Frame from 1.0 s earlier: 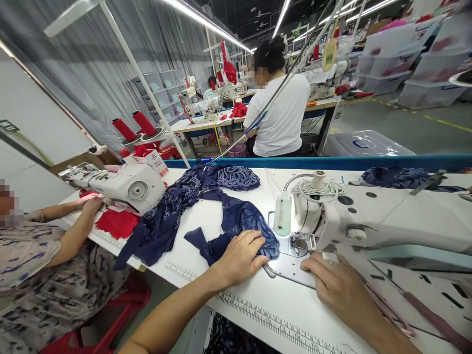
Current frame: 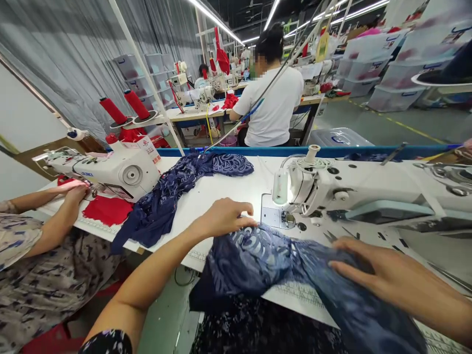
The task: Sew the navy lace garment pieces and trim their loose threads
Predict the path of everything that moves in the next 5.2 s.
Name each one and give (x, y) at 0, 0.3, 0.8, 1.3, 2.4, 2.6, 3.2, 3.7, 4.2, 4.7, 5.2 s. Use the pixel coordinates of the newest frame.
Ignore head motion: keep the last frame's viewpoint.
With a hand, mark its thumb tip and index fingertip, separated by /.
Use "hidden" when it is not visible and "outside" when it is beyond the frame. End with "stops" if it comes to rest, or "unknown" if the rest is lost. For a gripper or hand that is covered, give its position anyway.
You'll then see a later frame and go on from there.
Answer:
navy lace garment: (295, 261) (293, 252) (284, 255) (283, 254) (276, 248) (272, 245) (282, 251) stops
left hand: (253, 223)/(249, 216) (279, 263)/(289, 252) (298, 305)/(291, 267) (290, 328)/(290, 270) (285, 310)/(269, 274) (281, 302)/(270, 269) (274, 298)/(271, 270) (261, 261)/(270, 237) (261, 263)/(274, 245) (268, 249)/(282, 246) (277, 262)/(282, 242)
right hand: (330, 263)/(335, 255) (308, 278)/(296, 263) (295, 253)/(283, 251) (290, 247)/(276, 235) (272, 252)/(257, 256) (265, 250)/(253, 245) (296, 258)/(286, 245) (310, 293)/(297, 251) (318, 297)/(299, 271) (296, 262)/(282, 241) (294, 270)/(287, 238)

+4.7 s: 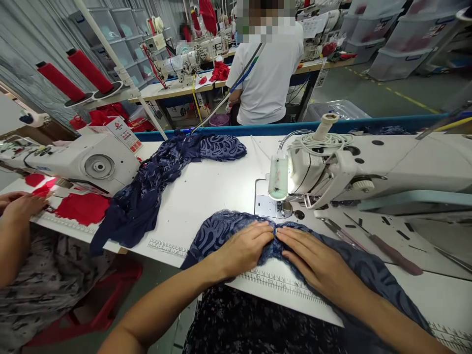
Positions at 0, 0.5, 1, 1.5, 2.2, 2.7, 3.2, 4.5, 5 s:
navy lace garment: (274, 241) (278, 240) (278, 239) (283, 243) (283, 243) (283, 240) (284, 254) (289, 251) (291, 252)
pink thread snips: (341, 232) (341, 232) (341, 232) (341, 232) (341, 232) (341, 232) (341, 232) (336, 257) (307, 252)
left hand: (261, 243)/(277, 238) (271, 256)/(277, 233) (270, 254)/(279, 239) (275, 256)/(283, 250) (273, 260)/(281, 248) (279, 232)/(278, 220) (281, 241)/(280, 238) (276, 237)/(275, 243) (278, 243)/(279, 248)
right hand: (292, 255)/(277, 234) (290, 262)/(283, 229) (291, 255)/(279, 234) (273, 220)/(280, 224) (289, 220)/(282, 217) (297, 229)/(293, 230) (291, 239)/(285, 233) (335, 262)/(333, 262) (305, 259)/(323, 280)

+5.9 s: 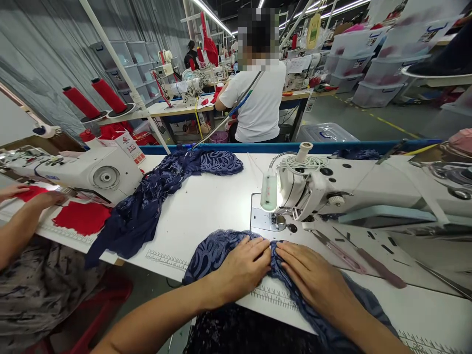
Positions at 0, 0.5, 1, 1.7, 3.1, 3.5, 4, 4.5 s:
navy lace garment: (274, 259) (277, 263) (279, 264) (274, 242) (282, 326) (273, 310) (254, 309) (262, 309)
left hand: (269, 266)/(274, 253) (269, 269)/(275, 259) (268, 273)/(274, 260) (259, 252)/(268, 238) (229, 279)/(237, 279) (228, 262)/(235, 263) (239, 291)/(250, 283) (239, 289)/(248, 280)
right hand: (287, 266)/(274, 249) (269, 238)/(277, 243) (268, 236)/(277, 241) (285, 260)/(276, 242) unknown

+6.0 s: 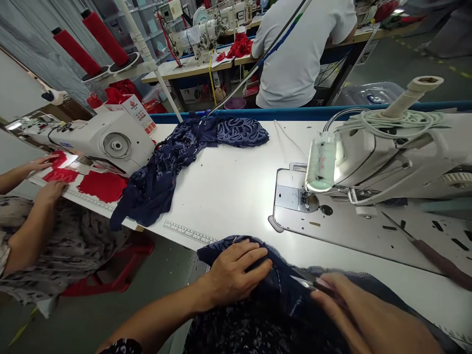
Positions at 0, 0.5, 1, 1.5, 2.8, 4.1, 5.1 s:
navy lace garment: (284, 290) (282, 288) (284, 289) (292, 286) (297, 286) (295, 229) (302, 243)
pink thread snips: hidden (301, 274) (303, 280) (351, 234) (401, 241) stops
left hand: (262, 271)/(272, 263) (260, 270)/(272, 262) (262, 270)/(272, 262) (260, 268)/(279, 262) (266, 249)/(271, 233) (270, 285)/(275, 260) (286, 250)/(299, 235)

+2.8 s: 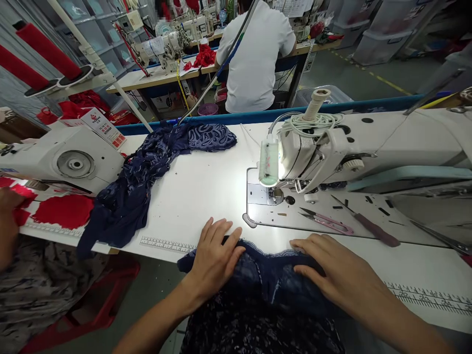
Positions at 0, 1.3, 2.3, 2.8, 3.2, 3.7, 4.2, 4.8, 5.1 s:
navy lace garment: (270, 275) (261, 223) (271, 234) (271, 233) (270, 235) (273, 233) (264, 242) (263, 244) (270, 237)
left hand: (241, 246)/(243, 231) (245, 280)/(247, 256) (259, 244)/(268, 228) (259, 244)/(270, 226) (258, 242)/(270, 225) (263, 241)/(267, 223) (257, 225)/(259, 229) (263, 258)/(266, 252) (255, 246)/(262, 247)

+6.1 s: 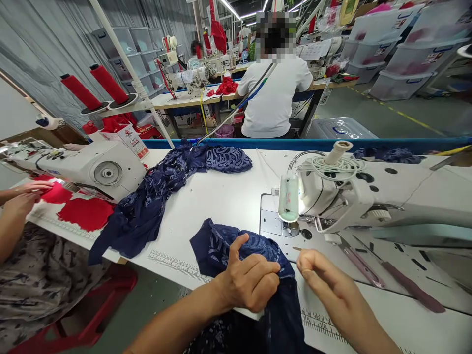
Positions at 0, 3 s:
pink thread snips: (361, 264) (319, 292)
left hand: (268, 274)/(271, 285) (267, 261)/(271, 265)
right hand: (306, 266)/(310, 281) (301, 290)/(304, 288)

